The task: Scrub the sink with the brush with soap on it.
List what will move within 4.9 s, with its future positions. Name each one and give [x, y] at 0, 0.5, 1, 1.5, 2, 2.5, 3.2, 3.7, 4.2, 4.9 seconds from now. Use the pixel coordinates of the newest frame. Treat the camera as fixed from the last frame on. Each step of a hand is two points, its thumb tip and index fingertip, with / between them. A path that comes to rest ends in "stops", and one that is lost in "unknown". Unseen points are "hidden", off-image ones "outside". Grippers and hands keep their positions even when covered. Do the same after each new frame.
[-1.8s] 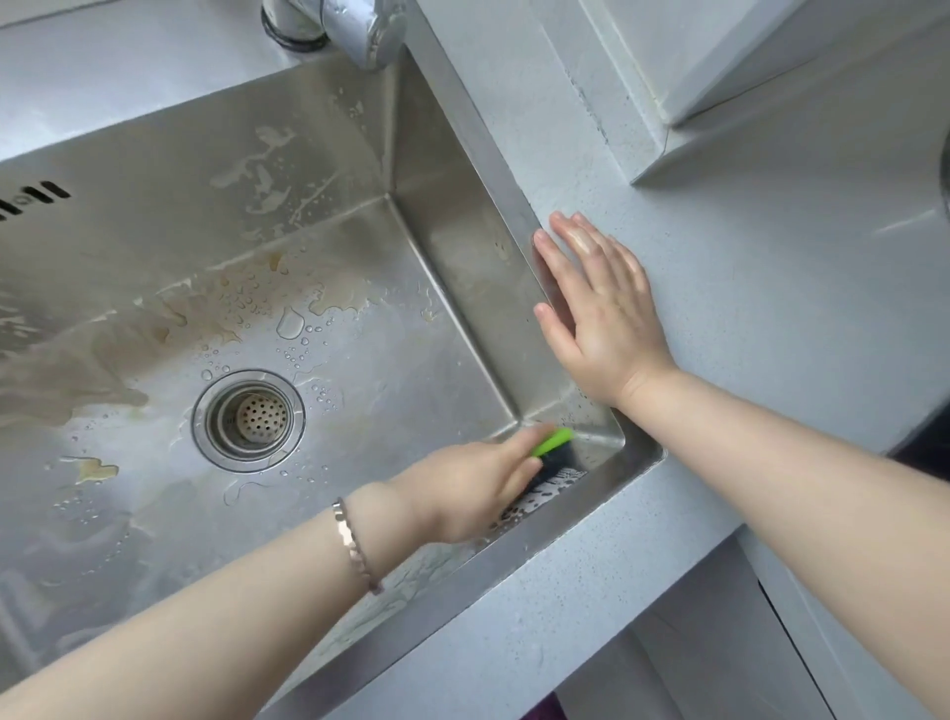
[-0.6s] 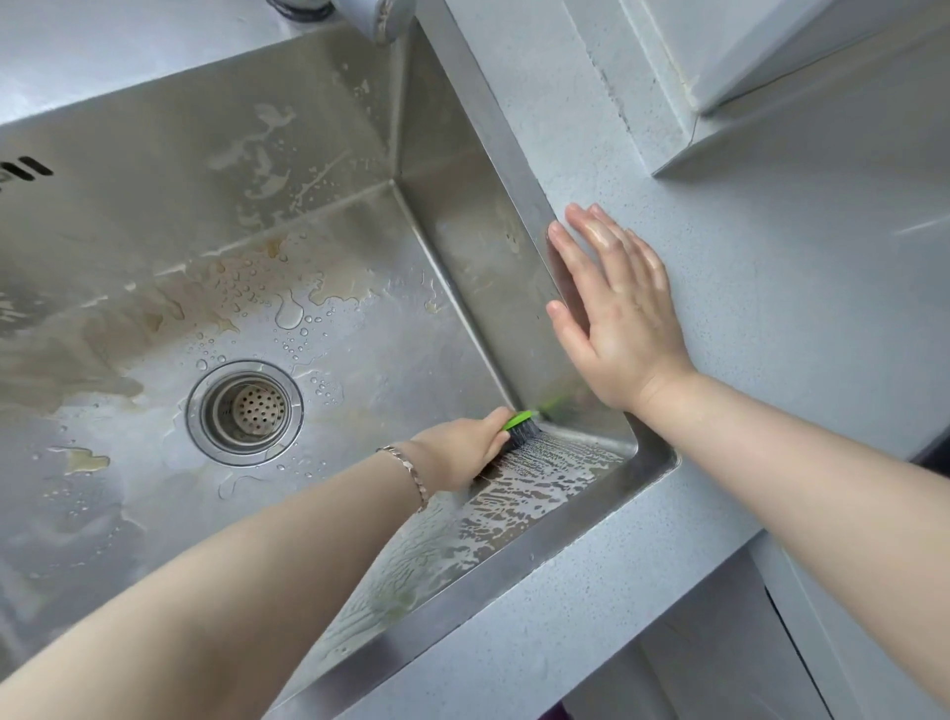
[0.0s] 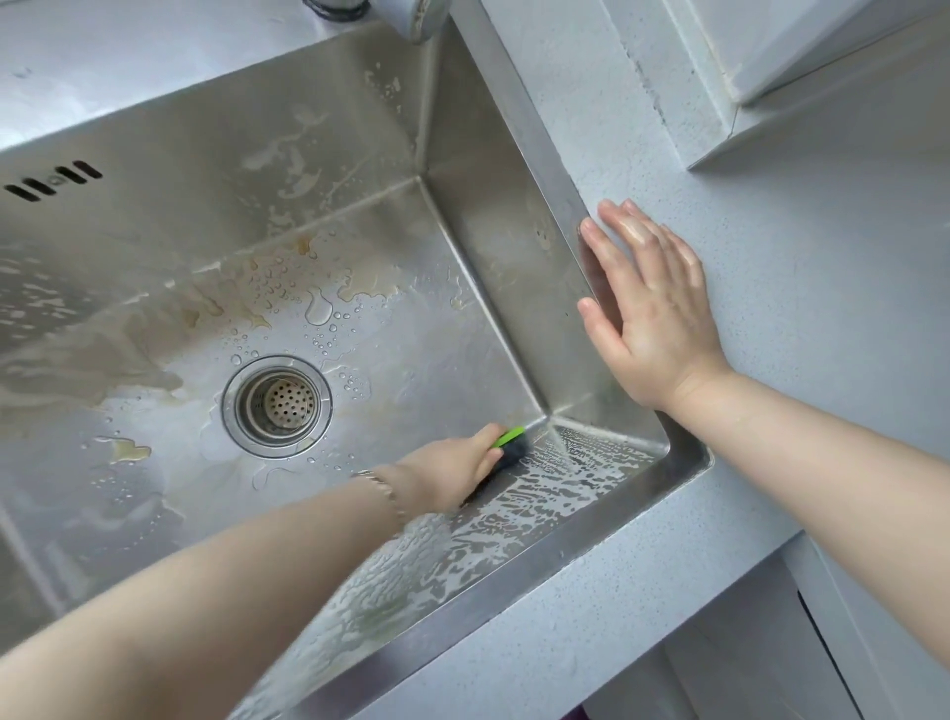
green scrub brush with black bristles: [506, 442] [504, 440] [501, 461] [473, 469] [544, 435] [465, 464] outside outside outside outside
left hand: [498, 450]/[502, 433] [492, 440]/[491, 426] [489, 472]/[497, 443] [464, 479]/[467, 455] [528, 448]/[529, 426] [446, 480]/[447, 452] outside outside outside outside
right hand: [587, 291]/[591, 217] [587, 291]/[590, 218] [587, 291]/[589, 218] [587, 291]/[589, 218] [588, 291]/[589, 218] [587, 292]/[587, 223] outside outside outside outside

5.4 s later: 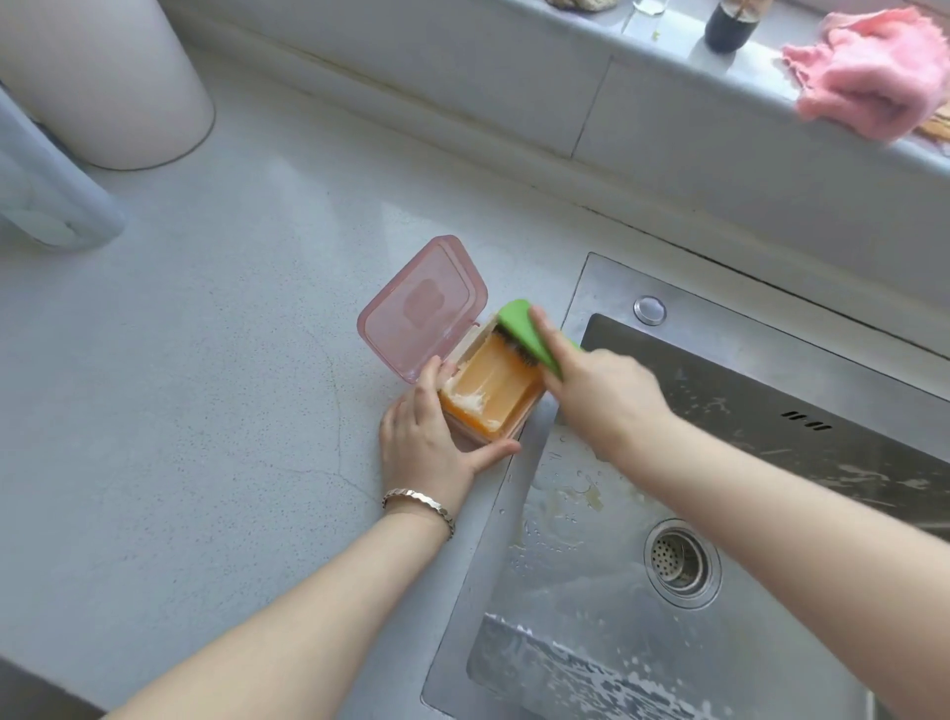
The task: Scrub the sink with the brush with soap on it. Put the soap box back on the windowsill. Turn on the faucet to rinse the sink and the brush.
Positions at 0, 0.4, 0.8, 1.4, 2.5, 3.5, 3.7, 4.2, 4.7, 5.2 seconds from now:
green scrub brush with black bristles: [534, 341] [515, 412] [746, 536] [861, 637] outside outside outside outside outside outside
pink-lidded soap box with orange soap: [485, 383] [498, 362] [505, 376] [578, 391] outside outside stops
left hand: [527, 442]/[435, 358] [501, 425]/[439, 328] [439, 271]/[408, 254] [562, 441]/[579, 345] outside outside outside [940, 570]/outside [903, 545]/[940, 553] [862, 517]/[892, 526]
right hand: [536, 360]/[529, 295] [506, 424]/[495, 353] [719, 374]/[677, 410] [841, 466]/[790, 500] outside outside outside outside outside outside

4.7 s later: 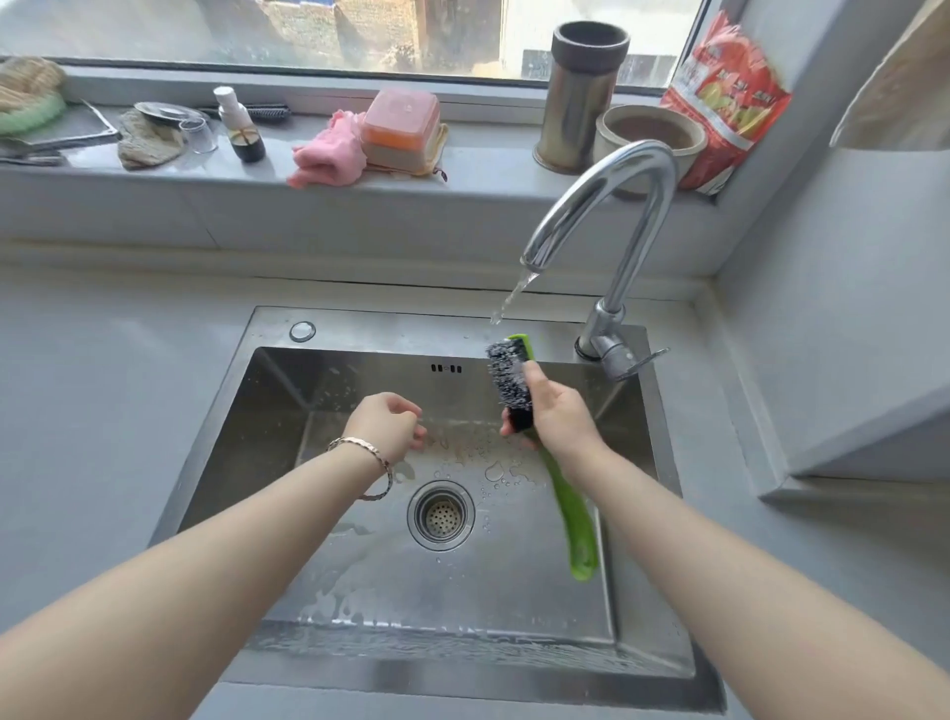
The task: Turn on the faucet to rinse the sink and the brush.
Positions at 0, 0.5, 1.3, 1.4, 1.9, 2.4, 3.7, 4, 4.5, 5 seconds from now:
green scrub brush with black bristles: [549, 463] [524, 438] [606, 349] [592, 396] [674, 446] [671, 460] [639, 481] [639, 459] [650, 513] [670, 472]
chrome faucet lever handle: [632, 364] [632, 364] [646, 344] [630, 360] stops
left hand: [395, 420]/[422, 416] [374, 412]/[398, 411] [407, 400]/[422, 398] [410, 400]/[422, 388] [455, 387]/[460, 340] stops
right hand: [522, 362]/[507, 404] [538, 345]/[503, 387] [585, 331]/[593, 352] [563, 385]/[575, 395] [606, 440]/[596, 406] [599, 472]/[612, 441] [589, 452]/[586, 443] [590, 440]/[584, 432] [596, 496]/[593, 492] [611, 449]/[601, 440]

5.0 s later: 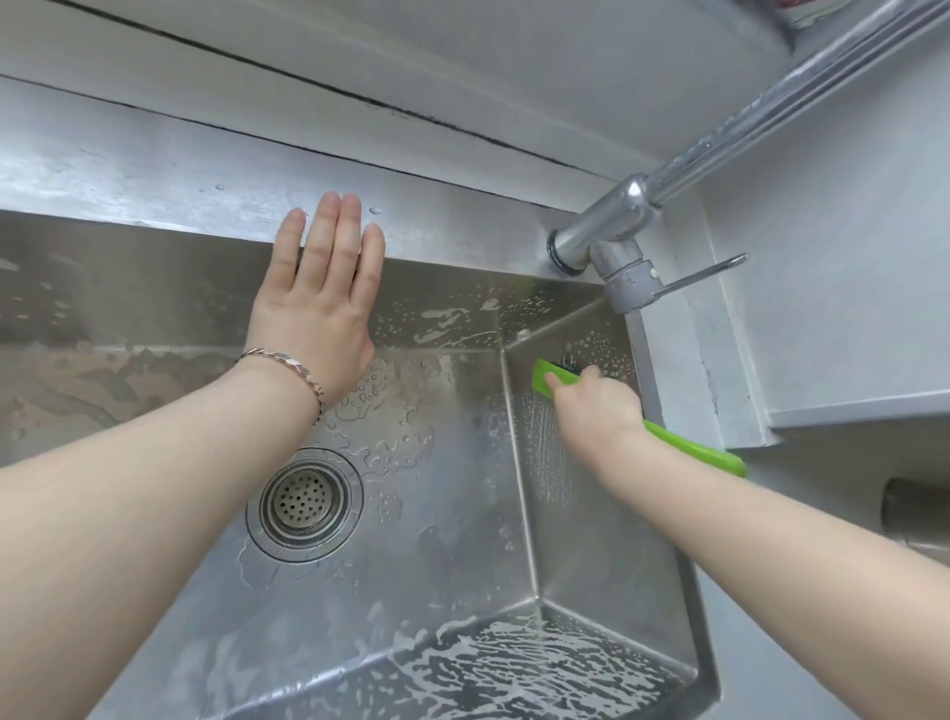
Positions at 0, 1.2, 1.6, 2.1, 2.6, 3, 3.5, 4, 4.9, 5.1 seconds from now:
green scrub brush with black bristles: [650, 429] [748, 534] [627, 458] [572, 383] [592, 456] [601, 520] [684, 402] [715, 484] [634, 455] [573, 484]
left hand: [345, 305]/[353, 217] [387, 323]/[367, 212] [411, 425]/[391, 398] [429, 570]/[409, 543] [445, 648]/[407, 639] [432, 654]/[409, 655] [430, 655]/[415, 659] stops
right hand: [575, 398]/[547, 379] [641, 489]/[590, 449] [576, 462]/[557, 451] [537, 436]/[515, 423] [538, 497]/[524, 490] [556, 577]/[542, 564] [605, 447]/[593, 436] [642, 554]/[635, 536] [651, 631]/[621, 605] [572, 618]/[552, 588]

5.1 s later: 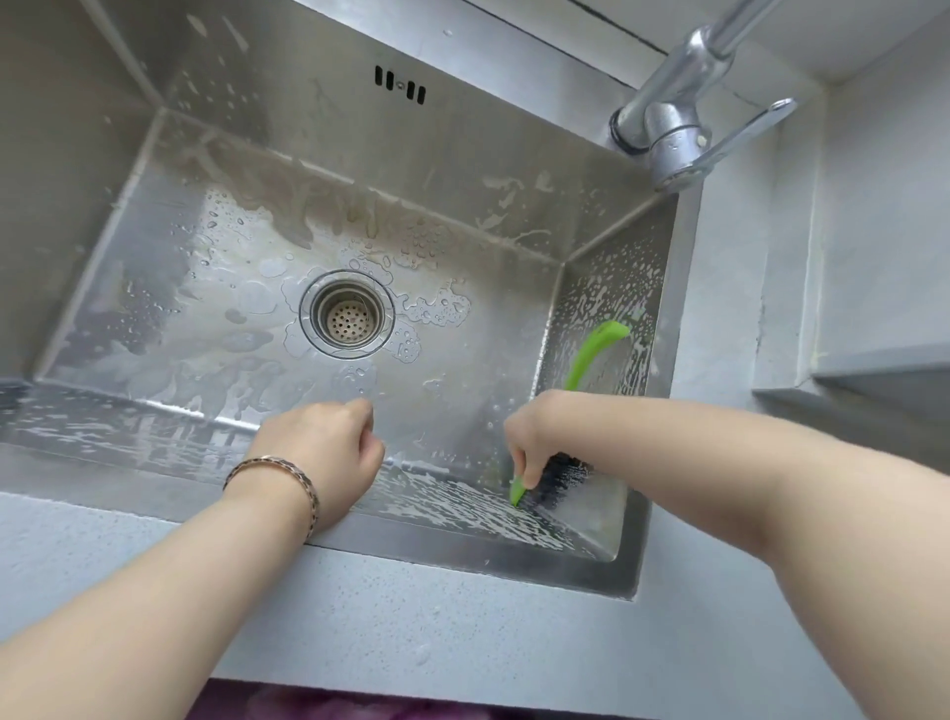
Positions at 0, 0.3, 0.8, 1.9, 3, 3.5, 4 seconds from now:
green scrub brush with black bristles: [573, 380] [589, 356] [611, 382] [653, 173] [727, 94] [538, 286] [537, 290]
chrome faucet lever handle: [701, 157] [701, 157] [701, 157] [707, 140] [716, 142] [691, 169] [691, 169]
left hand: [373, 410]/[368, 413] [373, 407]/[371, 406] [372, 409]/[371, 406] [425, 257]/[434, 253] [418, 155]/[450, 158] outside outside/[534, 27]
right hand: [524, 489]/[521, 469] [543, 486]/[534, 470] [545, 481]/[539, 449] [662, 144]/[739, 88] [741, 57]/[716, 131] outside outside

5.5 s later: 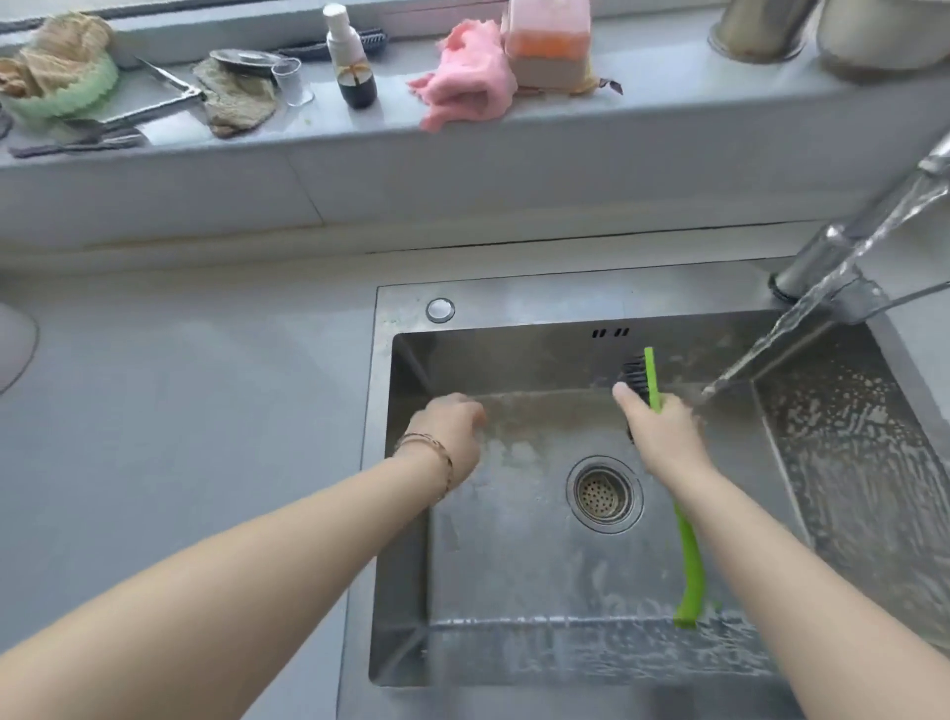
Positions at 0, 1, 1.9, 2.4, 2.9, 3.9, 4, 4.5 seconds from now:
green scrub brush with black bristles: [680, 505] [408, 410] [446, 567] [479, 586] [685, 543] [417, 615] [401, 659] [415, 591]
left hand: [457, 426]/[486, 415] [361, 392]/[371, 366] [362, 393]/[373, 364] [365, 392]/[372, 364] [609, 380]/[624, 404] [353, 474]/[361, 437] stops
right hand: [615, 381]/[620, 411] [389, 393]/[407, 354] [423, 481]/[437, 460] [438, 511]/[450, 491] [629, 423]/[634, 397] [404, 500]/[419, 474] [399, 545]/[413, 530] [417, 507]/[409, 514]

